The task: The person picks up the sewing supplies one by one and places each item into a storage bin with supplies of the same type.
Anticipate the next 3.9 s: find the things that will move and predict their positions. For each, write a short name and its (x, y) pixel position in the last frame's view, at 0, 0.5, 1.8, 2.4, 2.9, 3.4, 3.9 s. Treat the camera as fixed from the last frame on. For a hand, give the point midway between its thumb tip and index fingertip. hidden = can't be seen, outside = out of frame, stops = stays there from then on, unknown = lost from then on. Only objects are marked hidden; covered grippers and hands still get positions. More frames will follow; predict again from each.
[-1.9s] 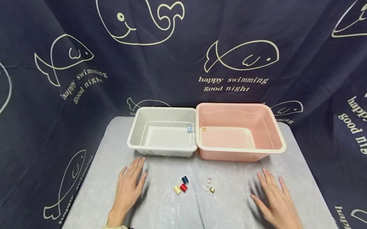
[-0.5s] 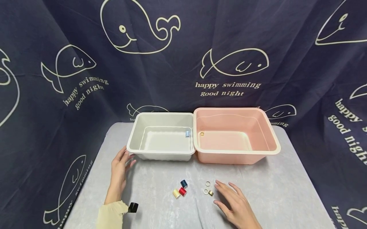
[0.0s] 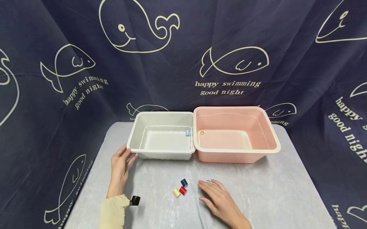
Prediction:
red thread spool: (183, 190) (183, 190) (181, 191) (177, 187) (171, 175) (165, 160) (160, 142)
right hand: (201, 192) (191, 191) (183, 192) (179, 189) (173, 177) (167, 163) (162, 144)

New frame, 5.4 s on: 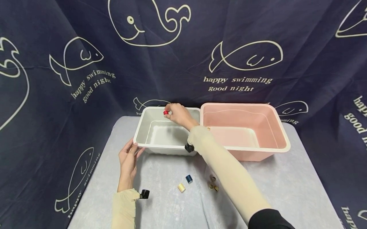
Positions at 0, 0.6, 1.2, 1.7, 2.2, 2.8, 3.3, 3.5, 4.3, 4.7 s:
red thread spool: (166, 113) (162, 119) (159, 127) (162, 131) stops
right hand: (168, 114) (167, 120) (163, 130) (167, 132) (166, 132) (159, 126) (158, 123) (160, 121) (170, 143) (175, 155)

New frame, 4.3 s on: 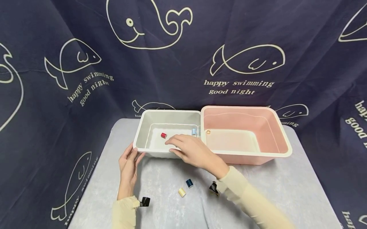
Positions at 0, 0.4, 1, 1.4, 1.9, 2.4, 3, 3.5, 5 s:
dark blue thread spool: (189, 183) (189, 183) (189, 183) (189, 183) (189, 183) (191, 183) (189, 182) (184, 175) (174, 138)
right hand: (171, 148) (175, 160) (184, 173) (190, 178) (191, 185) (191, 185) (190, 183) (186, 177) (175, 139)

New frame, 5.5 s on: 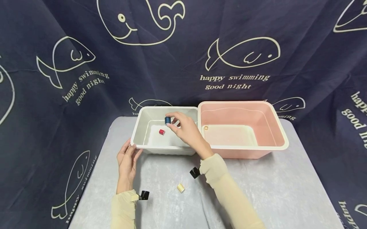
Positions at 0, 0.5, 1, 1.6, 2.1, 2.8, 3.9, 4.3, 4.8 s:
dark blue thread spool: (167, 120) (164, 112) (165, 110) (164, 114) (164, 120) (167, 128) stops
right hand: (169, 121) (166, 113) (167, 111) (166, 115) (169, 121) (173, 129) (168, 125) (161, 121) (159, 115)

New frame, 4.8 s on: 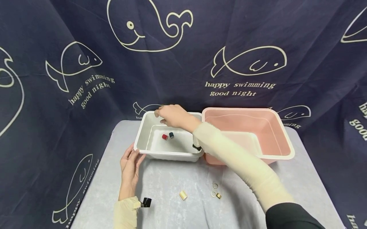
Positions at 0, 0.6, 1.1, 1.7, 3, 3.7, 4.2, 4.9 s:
pale yellow thread spool: (183, 195) (183, 195) (183, 195) (183, 195) (183, 194) (181, 192) (178, 183) (179, 163)
right hand: (163, 120) (172, 129) (173, 147) (174, 175) (183, 196) (182, 195) (179, 186) (180, 164)

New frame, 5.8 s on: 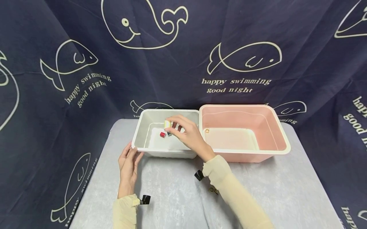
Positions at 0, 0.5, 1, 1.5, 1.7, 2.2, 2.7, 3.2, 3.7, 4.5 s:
pale yellow thread spool: (167, 124) (163, 113) (162, 113) (168, 122) (170, 125) (173, 130) (173, 131) (173, 132) (173, 133) hidden
right hand: (169, 127) (163, 115) (163, 116) (171, 126) (175, 127) (179, 132) (178, 133) (178, 132) (172, 128) (170, 131)

